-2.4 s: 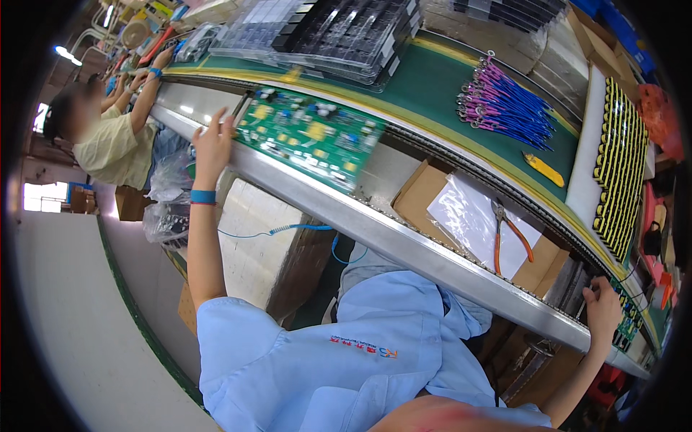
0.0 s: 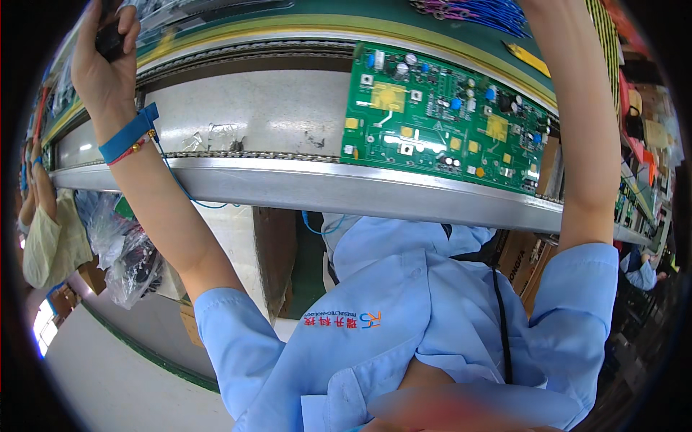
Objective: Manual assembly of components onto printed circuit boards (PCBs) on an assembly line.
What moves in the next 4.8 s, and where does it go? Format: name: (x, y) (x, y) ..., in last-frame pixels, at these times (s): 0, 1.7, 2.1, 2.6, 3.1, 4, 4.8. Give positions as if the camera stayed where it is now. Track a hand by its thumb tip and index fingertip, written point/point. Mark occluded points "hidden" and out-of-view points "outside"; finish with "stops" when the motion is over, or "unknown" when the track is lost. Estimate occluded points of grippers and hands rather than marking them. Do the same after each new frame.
black relay: (109, 41) (375, 117) (336, 121) (367, 145) (360, 143) (369, 146) (429, 154)
black relay: hidden (538, 179) (545, 178) (539, 174) (512, 172) (512, 173) (540, 182)

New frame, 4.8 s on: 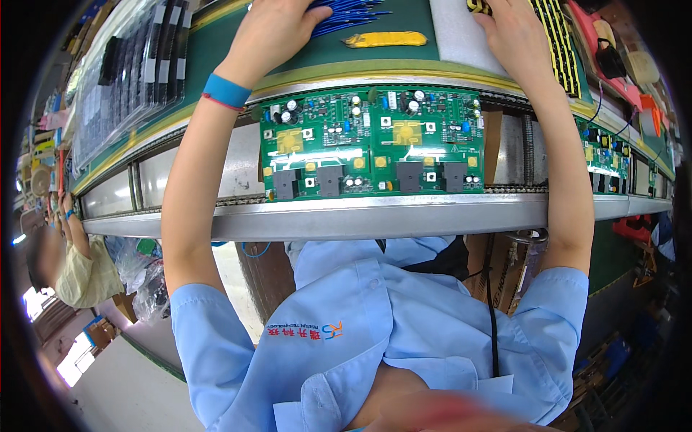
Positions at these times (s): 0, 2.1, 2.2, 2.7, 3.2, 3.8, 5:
yellow and black transformer: hidden (494, 107) (487, 111) (485, 112) (503, 73) (503, 74) (439, 97)
blue wire with ring terminal: hidden (305, 40) (339, 58) (344, 70) (358, 68) (375, 65) (358, 61)
left hand: (325, 6)/outside (322, 50)/(316, 45) (319, 60)/(314, 54) (322, 69)/(317, 65) (368, 75)/(367, 72) (384, 66)/(382, 62) (355, 33)/outside
right hand: (484, 18)/outside (477, 118)/(472, 92) (474, 121)/(469, 99) (473, 121)/(466, 99) (479, 90)/(473, 66) (506, 78)/(486, 60) (450, 116)/(424, 83)

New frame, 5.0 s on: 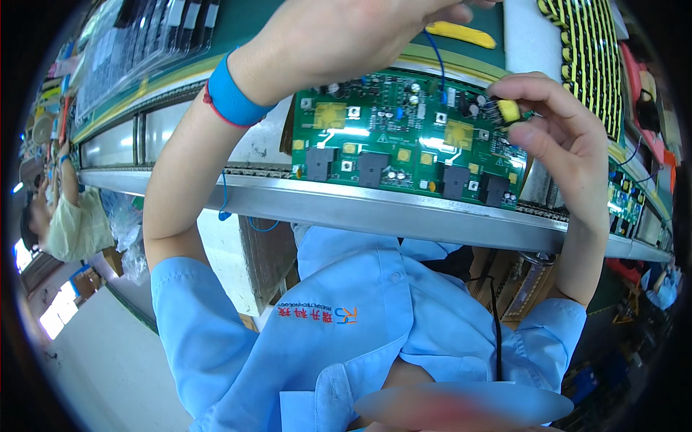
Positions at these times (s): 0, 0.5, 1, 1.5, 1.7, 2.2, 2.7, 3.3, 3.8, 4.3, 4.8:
yellow and black transformer: (507, 111) (405, 89) (394, 91) stops
blue wire with ring terminal: hidden hidden hidden (305, 55) (302, 56) (302, 76) (277, 52) (275, 46) (271, 39) stops
left hand: (444, 20)/outside (302, 29)/outside (291, 63)/(295, 62) (305, 69)/(302, 70) (300, 72)/(299, 71) (308, 58)/(314, 57) (287, 36)/(274, 20) (260, 24)/(259, 11) (254, 17)/(255, 6) (249, 22)/(256, 10) (244, 20)/(252, 9)
right hand: (514, 134)/(495, 92) (414, 103)/(388, 64) (404, 122)/(372, 72) (458, 122)/(446, 79) (466, 114)/(455, 74) (461, 108)/(445, 87) (485, 127)/(468, 126) (446, 195)/(446, 184) (428, 223)/(431, 215) (341, 261)/(334, 252) (335, 253)/(322, 238)

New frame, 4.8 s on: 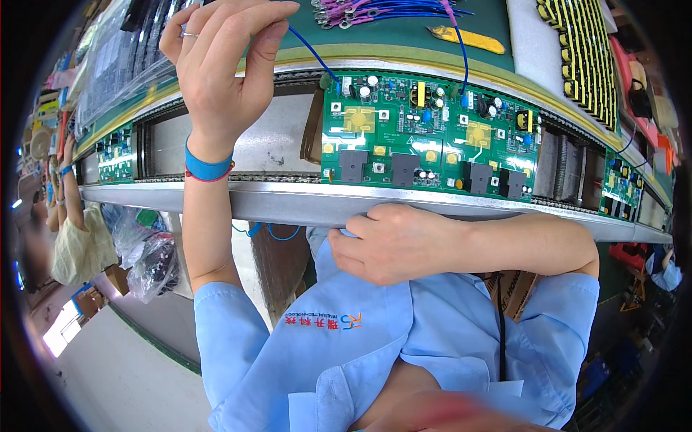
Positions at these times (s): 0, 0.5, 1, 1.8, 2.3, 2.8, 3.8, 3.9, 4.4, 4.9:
left hand: (274, 21)/(285, 10) (277, 20)/(288, 9) (271, 21)/(281, 6) (259, 17)/(264, 3) (264, 16)/(271, 3) (266, 15)/(271, 2) (269, 12)/(270, 4) stops
right hand: (362, 257)/(347, 244) (365, 254)/(354, 241) (324, 247)/(313, 224) (325, 214)/(306, 180) (332, 213)/(306, 180) stops

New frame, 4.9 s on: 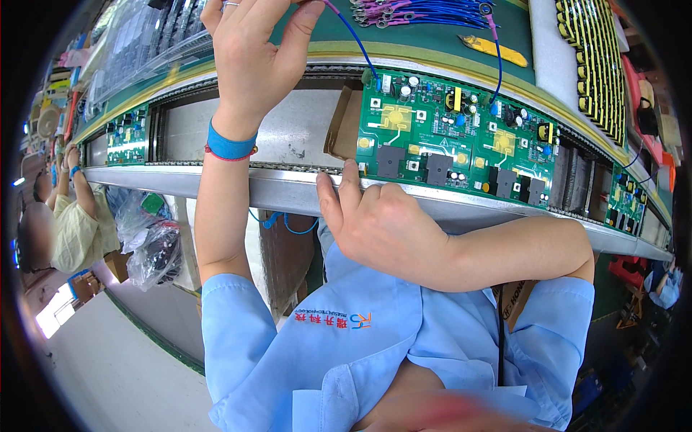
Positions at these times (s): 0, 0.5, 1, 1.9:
green circuit board: (474, 138) (474, 138) (499, 143) (519, 148)
blue wire with ring terminal: (353, 32) (352, 31) (397, 36) (397, 36)
left hand: (320, 3)/outside (321, 3)/outside (327, 9)/(322, 6) (342, 16)/(339, 15)
right hand: (360, 207)/(332, 174) (363, 207)/(334, 172) (412, 216)/(387, 178) (434, 207)/(411, 172)

